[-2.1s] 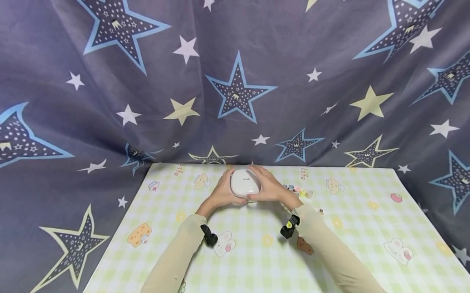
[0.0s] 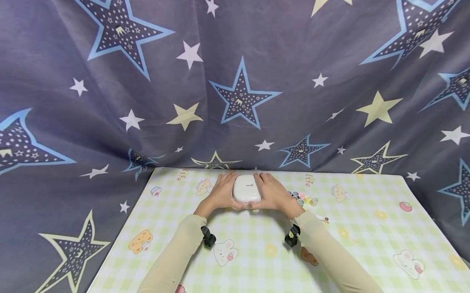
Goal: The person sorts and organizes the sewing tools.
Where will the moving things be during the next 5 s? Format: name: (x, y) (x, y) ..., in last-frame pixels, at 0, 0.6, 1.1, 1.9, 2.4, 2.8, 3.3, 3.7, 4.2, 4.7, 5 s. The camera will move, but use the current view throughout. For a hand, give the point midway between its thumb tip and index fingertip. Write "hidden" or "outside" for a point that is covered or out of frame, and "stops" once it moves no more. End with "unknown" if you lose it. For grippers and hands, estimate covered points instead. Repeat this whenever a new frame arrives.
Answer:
white sewing box with hinged lid: (247, 190) (246, 189) (246, 189) (246, 189) (247, 189) (248, 191) (249, 193) (251, 199) (253, 200) (252, 197) (253, 193)
left hand: (237, 189) (237, 189) (237, 190) (236, 189) (236, 189) (234, 189) (235, 192) (236, 197) stops
right hand: (245, 188) (245, 187) (246, 186) (244, 186) (245, 184) (249, 187) (251, 189) (254, 194) (255, 192) (257, 175) (258, 166)

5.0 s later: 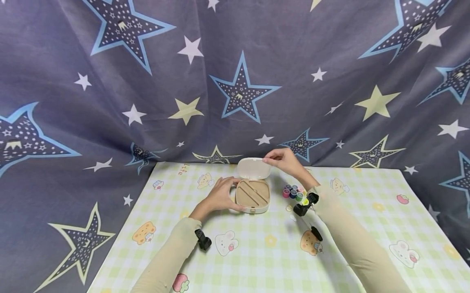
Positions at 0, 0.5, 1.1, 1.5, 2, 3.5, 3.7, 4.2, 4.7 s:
right hand: (258, 160) (262, 158) (263, 158) (263, 158) (262, 155) (244, 189) stops

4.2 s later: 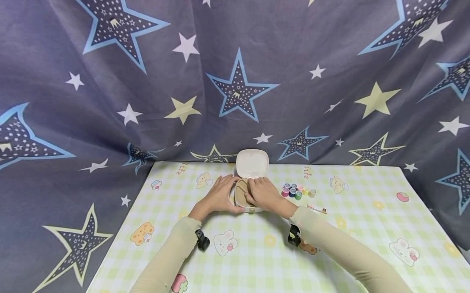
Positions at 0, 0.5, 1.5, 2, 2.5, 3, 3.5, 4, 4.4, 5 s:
tan divided tray insert: (247, 193) (247, 193) (247, 191) (252, 179) (265, 174) (294, 170) (322, 173) (333, 182) (335, 190) (334, 193)
right hand: (242, 189) (243, 189) (243, 186) (247, 174) (262, 166) (290, 163) (316, 166) (328, 177) (329, 184) (328, 187)

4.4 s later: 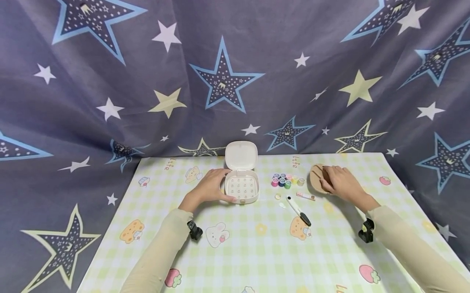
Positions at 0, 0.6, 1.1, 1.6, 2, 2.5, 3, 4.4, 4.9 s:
right hand: (316, 173) (316, 176) (315, 178) (313, 178) (313, 179) (313, 178) (312, 176) (270, 177) (268, 181)

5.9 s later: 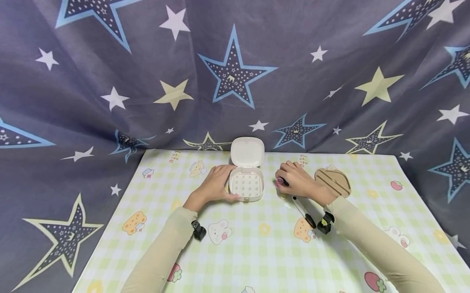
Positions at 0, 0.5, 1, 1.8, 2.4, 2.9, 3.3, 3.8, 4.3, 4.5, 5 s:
pink thread spool: (280, 182) (280, 181) (281, 183) (280, 182) (270, 176) (251, 172) (243, 173) (239, 177) (238, 179) stops
right hand: (272, 182) (271, 182) (271, 183) (273, 182) (264, 172) (245, 170) (236, 173) (233, 175) (231, 177) stops

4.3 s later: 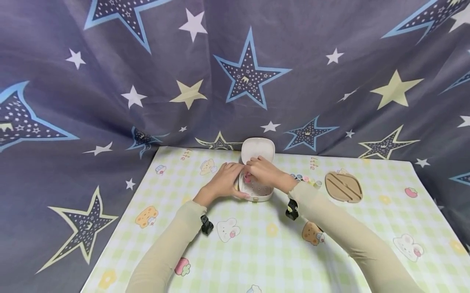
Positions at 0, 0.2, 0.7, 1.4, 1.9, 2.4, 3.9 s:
right hand: (241, 177) (240, 178) (240, 180) (242, 176) (268, 163) (286, 175) (285, 177)

